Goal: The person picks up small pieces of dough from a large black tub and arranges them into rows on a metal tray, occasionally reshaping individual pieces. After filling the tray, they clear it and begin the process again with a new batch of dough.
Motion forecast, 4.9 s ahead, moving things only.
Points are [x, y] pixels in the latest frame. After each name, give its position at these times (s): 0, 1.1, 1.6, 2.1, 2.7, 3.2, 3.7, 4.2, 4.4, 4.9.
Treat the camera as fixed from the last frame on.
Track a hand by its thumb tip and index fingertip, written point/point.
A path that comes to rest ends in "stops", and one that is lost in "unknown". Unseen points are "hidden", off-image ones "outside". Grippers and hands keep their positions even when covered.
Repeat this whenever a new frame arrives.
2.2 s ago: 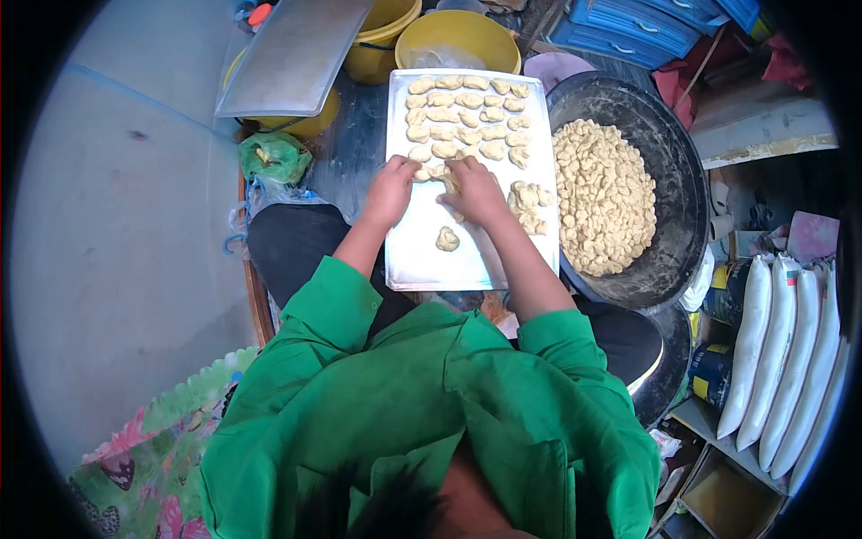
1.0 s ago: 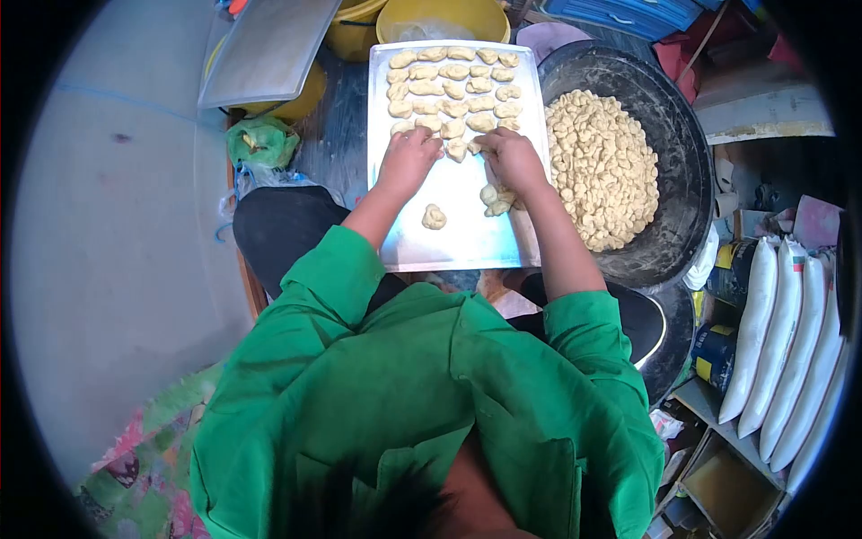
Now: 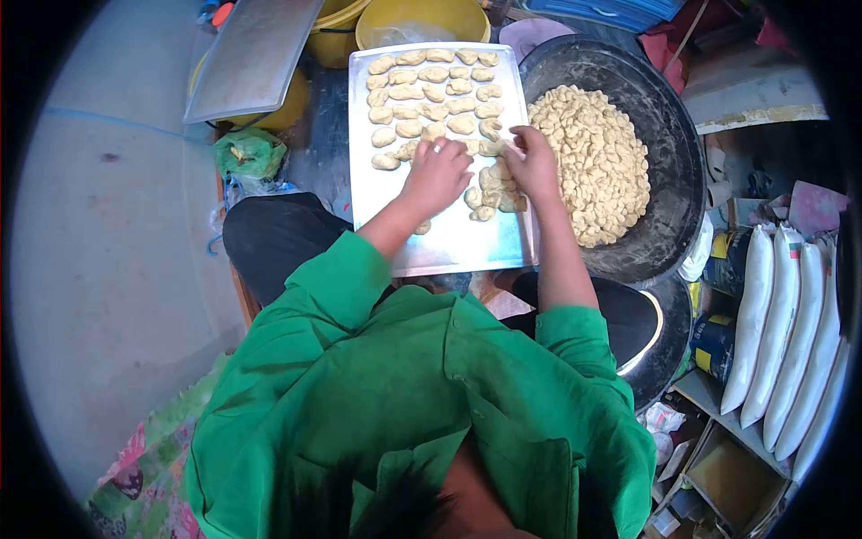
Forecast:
small cluster of dough pieces: [494, 193] [463, 239] [481, 235] [485, 240] [404, 228] [419, 211] hidden hidden hidden hidden
small dough piece: [422, 226] [376, 175] [384, 184] [384, 184] [384, 184] hidden hidden hidden hidden hidden
left hand: [468, 175]/[467, 164] [409, 185]/[413, 174] [441, 186]/[446, 170] [474, 245]/[483, 216] [398, 224]/[397, 209] [410, 223]/[414, 199] [391, 210]/[394, 198] [435, 213]/[437, 199] [436, 215]/[436, 195] [440, 207]/[454, 207]
right hand: [506, 150]/[512, 131] [467, 204]/[467, 186] [477, 206]/[488, 189] [504, 224]/[502, 206] [423, 224]/[425, 206] [449, 211]/[453, 194] [470, 199]/[474, 180] [449, 212]/[449, 200] [454, 208]/[457, 200] [449, 231]/[456, 212]

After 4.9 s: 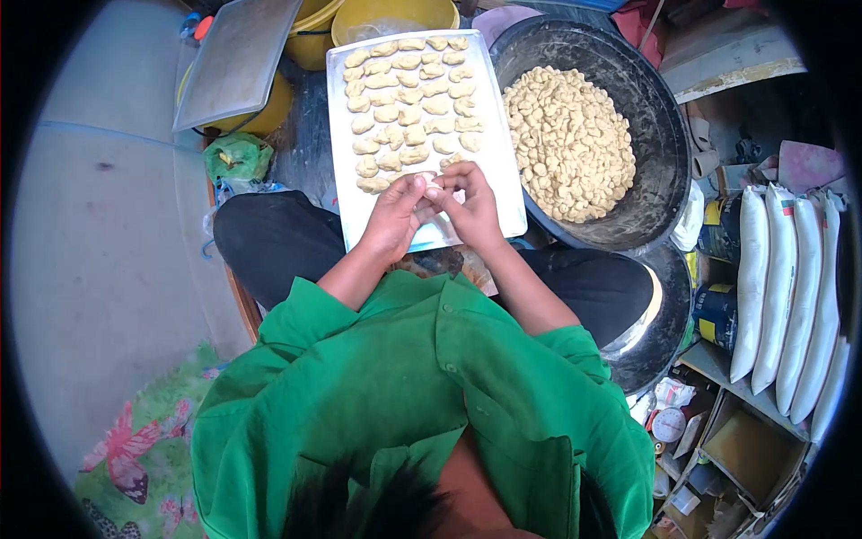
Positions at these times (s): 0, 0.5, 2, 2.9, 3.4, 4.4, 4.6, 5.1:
handful of dough pieces: hidden hidden hidden hidden [608, 159] [405, 232] [369, 242] [359, 237]
left hand: [417, 179]/[431, 179] [424, 178]/[424, 186] [378, 192]/[382, 183] [529, 177]/[532, 152] [527, 187]/[533, 188] [393, 211]/[417, 205] [354, 222]/[381, 216] [341, 220]/[365, 211]
right hand: [427, 199]/[432, 182] [435, 215]/[435, 197] [415, 186]/[415, 168] [532, 166]/[566, 160] [612, 164]/[608, 150] [471, 200]/[469, 185] [492, 207]/[482, 188] [487, 167]/[489, 160]

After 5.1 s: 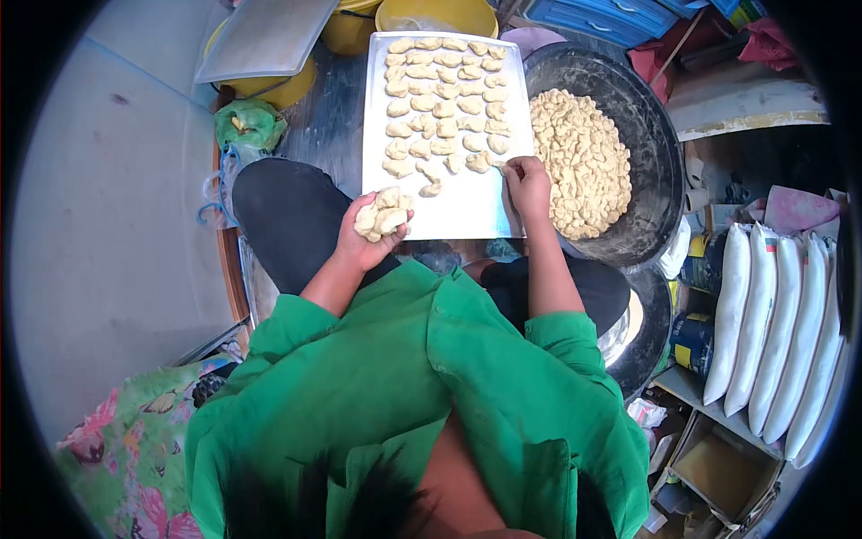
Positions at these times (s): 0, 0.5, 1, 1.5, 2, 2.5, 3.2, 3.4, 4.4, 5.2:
handful of dough pieces: [384, 214] [365, 214] [391, 230] [391, 219] [407, 220] [380, 223] [421, 223] [414, 218] [385, 233] [421, 230]
left hand: [369, 195]/[394, 190] [348, 192]/[376, 187] [381, 204]/[406, 201] [379, 198]/[405, 190] [403, 199]/[427, 194] [378, 201]/[396, 202] [423, 205]/[455, 192] [416, 196]/[438, 192] [394, 224]/[403, 216] [421, 232]/[424, 188]
right hand: [511, 170]/[513, 164] [407, 205]/[412, 197] [420, 189]/[420, 179] [423, 218]/[415, 202] [437, 208]/[433, 191] [454, 206]/[463, 194] [484, 196]/[488, 183] [509, 184]/[517, 184] [410, 225]/[399, 207] [453, 211]/[450, 204]

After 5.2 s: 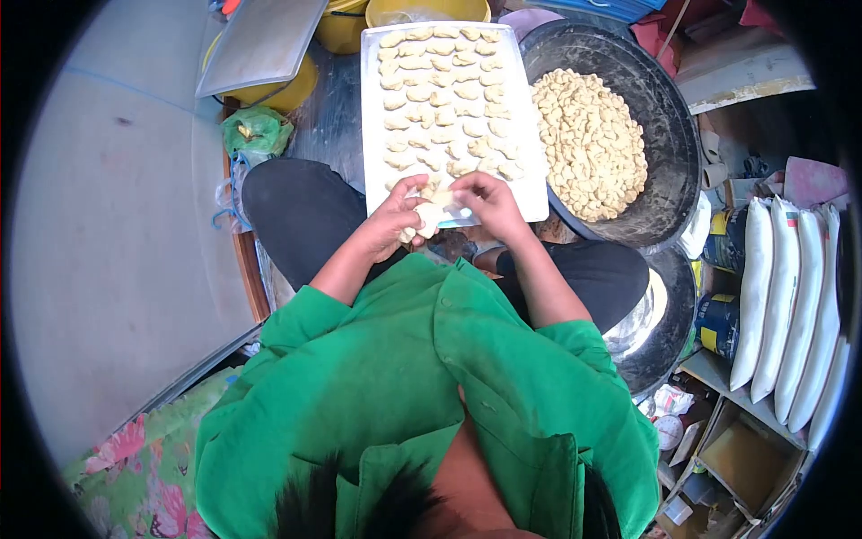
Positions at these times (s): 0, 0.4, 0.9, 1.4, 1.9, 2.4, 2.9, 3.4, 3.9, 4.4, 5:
rectangular metal tray: [263, 40] [263, 40] [263, 40] [263, 40] [263, 40] [263, 40] [263, 40] [269, 27] [290, 51] [467, 117] [449, 126]
handful of dough pieces: [423, 220] [433, 208] [456, 220] hidden hidden hidden hidden hidden hidden hidden hidden
left hand: [422, 222]/[424, 178] [436, 208]/[441, 176] [455, 214]/[466, 167] [462, 205]/[461, 201] [454, 200]/[455, 194] [446, 188]/[445, 183] [396, 121]/[433, 125] [274, 72]/[279, 78] [333, 86]/[335, 80] [379, 180]/[366, 152] [383, 179]/[364, 169]
right hand: [454, 198]/[450, 192] [469, 199]/[465, 183] [474, 222]/[471, 202] [514, 200]/[518, 188] [511, 146]/[505, 133] [495, 89]/[495, 75] [436, 187]/[419, 157] [430, 124]/[440, 90] [419, 50]/[396, 67] [546, 158]/[547, 130] [529, 157]/[545, 143]

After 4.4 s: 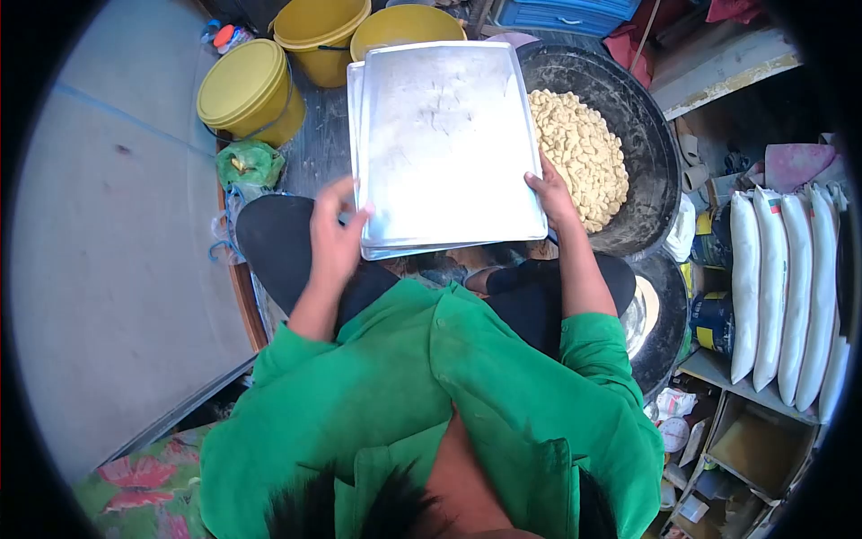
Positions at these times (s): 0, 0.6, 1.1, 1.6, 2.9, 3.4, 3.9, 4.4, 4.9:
rectangular metal tray: [448, 144] [433, 154] stops
large heap of dough pieces: hidden hidden hidden hidden [548, 183] [599, 121] [443, 159] [439, 179] [447, 186]
left hand: [369, 207]/[355, 182] [372, 207]/[354, 199] [435, 153]/[418, 119] [584, 110]/[574, 97] [544, 175]/[564, 158] [598, 113]/[611, 99] [430, 179]/[433, 125] [393, 132]/[390, 110] [375, 93]/[374, 72]
right hand: [524, 177]/[525, 150] [509, 178]/[524, 163] [447, 139]/[471, 110] [587, 145]/[604, 146] [562, 184]/[573, 159] [611, 114]/[613, 104] [465, 168]/[463, 125] [412, 142]/[424, 94] [408, 104]/[399, 77]

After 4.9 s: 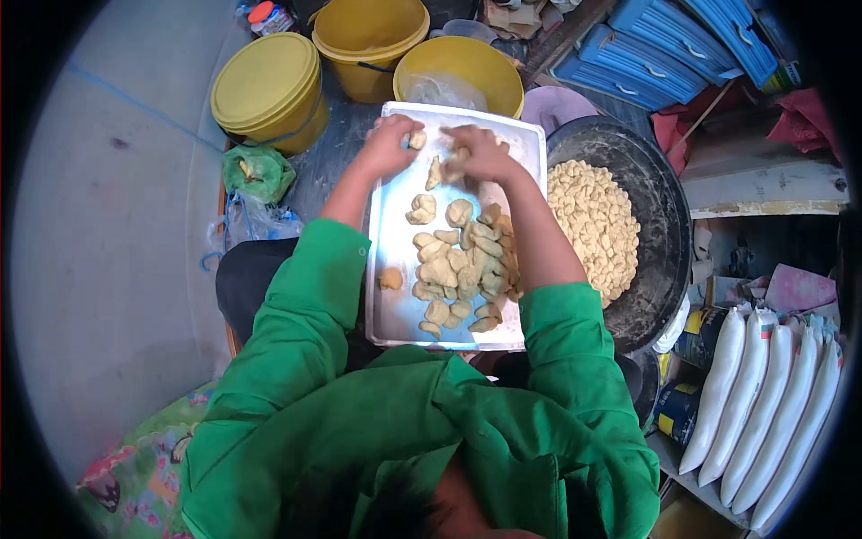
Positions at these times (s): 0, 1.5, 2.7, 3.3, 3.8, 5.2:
left hand: [412, 149]/[415, 123] [472, 125]/[478, 117] [479, 134]/[481, 123] [431, 167]/[434, 151] [416, 155]/[418, 140] [487, 159]/[490, 145]
right hand: [445, 174]/[441, 135] [490, 152]/[495, 137] [512, 128]/[511, 124] [453, 163]/[456, 148] [447, 154]/[445, 139] [504, 173]/[512, 154]

